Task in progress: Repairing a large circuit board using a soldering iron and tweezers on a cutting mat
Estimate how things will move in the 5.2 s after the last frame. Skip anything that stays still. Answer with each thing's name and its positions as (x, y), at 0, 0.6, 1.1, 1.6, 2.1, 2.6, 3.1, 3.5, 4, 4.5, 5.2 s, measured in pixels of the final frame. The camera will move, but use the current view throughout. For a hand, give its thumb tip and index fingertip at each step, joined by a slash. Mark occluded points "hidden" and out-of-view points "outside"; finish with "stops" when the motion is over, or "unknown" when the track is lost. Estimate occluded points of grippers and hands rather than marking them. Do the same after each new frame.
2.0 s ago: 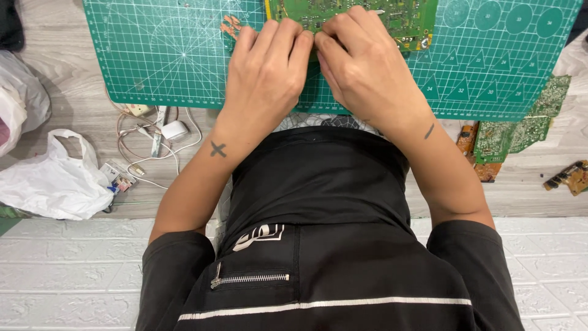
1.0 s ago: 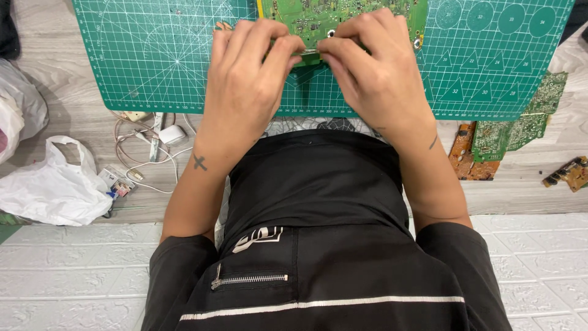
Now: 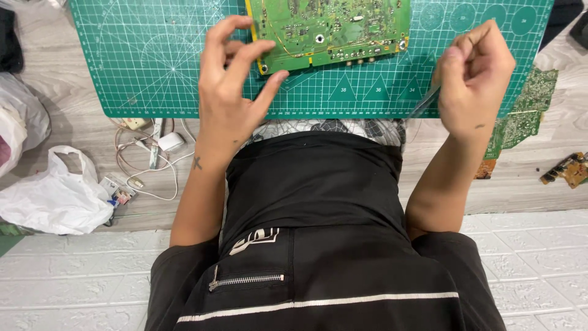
large green circuit board: (331, 24) (332, 21) (330, 22) (330, 22) (322, 24) (303, 24) stops
curved metal tweezers: (437, 88) (476, 30) stops
thin copper wire: (301, 55) (345, 56) (386, 57) (403, 55) (413, 58) (403, 63) (373, 60) (344, 57) stops
left hand: (285, 69)/(269, 40) (284, 73)/(241, 1) (282, 71)/(249, 4) (284, 72)/(246, 5) (270, 75)/(237, 0) (243, 70)/(220, 8) (284, 76)/(275, 42) (324, 74)/(330, 53) (322, 73)/(331, 56) (317, 74)/(332, 54) (315, 68)/(331, 53)
right hand: (455, 48)/(459, 57) (396, 58)/(410, 58) (409, 49)/(423, 57) (435, 52)/(447, 54) (486, 42)/(496, 48) (493, 71)/(500, 72) (382, 80)/(391, 57) (371, 62)/(359, 55) (371, 61)/(356, 56) (367, 61)/(356, 55) (379, 51)/(363, 55)

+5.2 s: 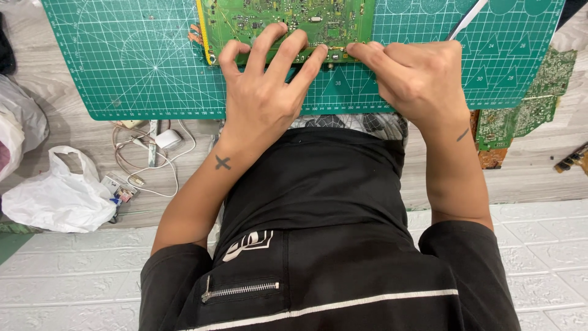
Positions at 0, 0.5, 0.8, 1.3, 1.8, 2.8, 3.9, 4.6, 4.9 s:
curved metal tweezers: (462, 25) (462, 25) (462, 25) (462, 25) (458, 30) (385, 49) (379, 59) (389, 61) (380, 66)
thin copper wire: (337, 49) (342, 49) (345, 50) (354, 74) (364, 77) (339, 65) (337, 47) stops
left hand: (304, 60)/(319, 42) (301, 61)/(318, 44) (304, 62)/(320, 42) (302, 61)/(317, 50) (312, 65)/(312, 49) (312, 65)/(313, 51) (311, 72)/(329, 43) (317, 66)/(319, 40) (316, 66)/(321, 43)
right hand: (372, 38)/(355, 43) (382, 41)/(364, 45) (392, 44)/(372, 49) (451, 45)/(434, 44) (467, 31)/(467, 22) (370, 48)/(368, 46) (361, 58)/(366, 61) (355, 54)/(373, 63) (353, 54)/(369, 68)

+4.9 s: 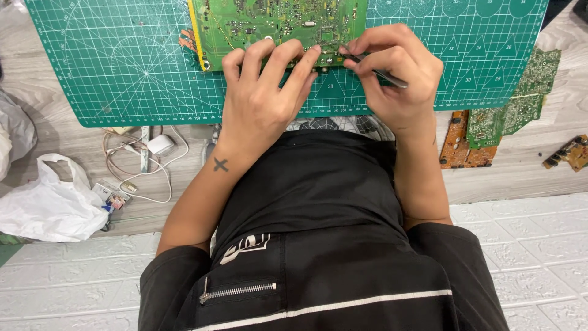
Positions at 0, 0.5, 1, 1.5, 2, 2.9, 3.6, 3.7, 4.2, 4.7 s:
curved metal tweezers: (371, 68) (370, 71) (375, 68) (369, 69) (372, 73) (370, 79) (347, 85) (349, 85) (364, 81) (360, 70)
right hand: (345, 56)/(361, 69) (348, 60)/(359, 71) (348, 60)/(361, 68) (349, 62)/(355, 67) (347, 60)/(355, 71) (342, 62)/(347, 69) (340, 70)/(341, 76) (333, 76)/(343, 79) (342, 64)/(344, 70) (338, 61)/(343, 65)

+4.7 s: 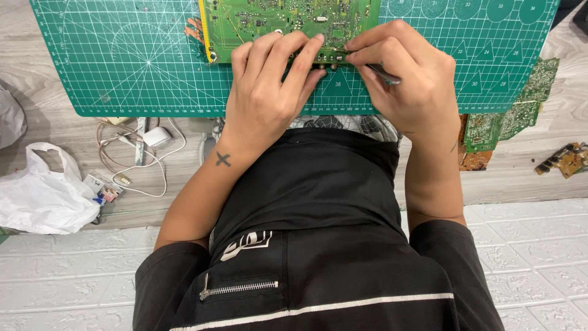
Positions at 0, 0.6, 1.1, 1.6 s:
curved metal tweezers: (372, 66) (359, 69) (396, 65) (396, 67)
right hand: (350, 57)/(356, 60) (349, 58)/(347, 56) (365, 66)/(363, 64) (360, 47)/(350, 50)

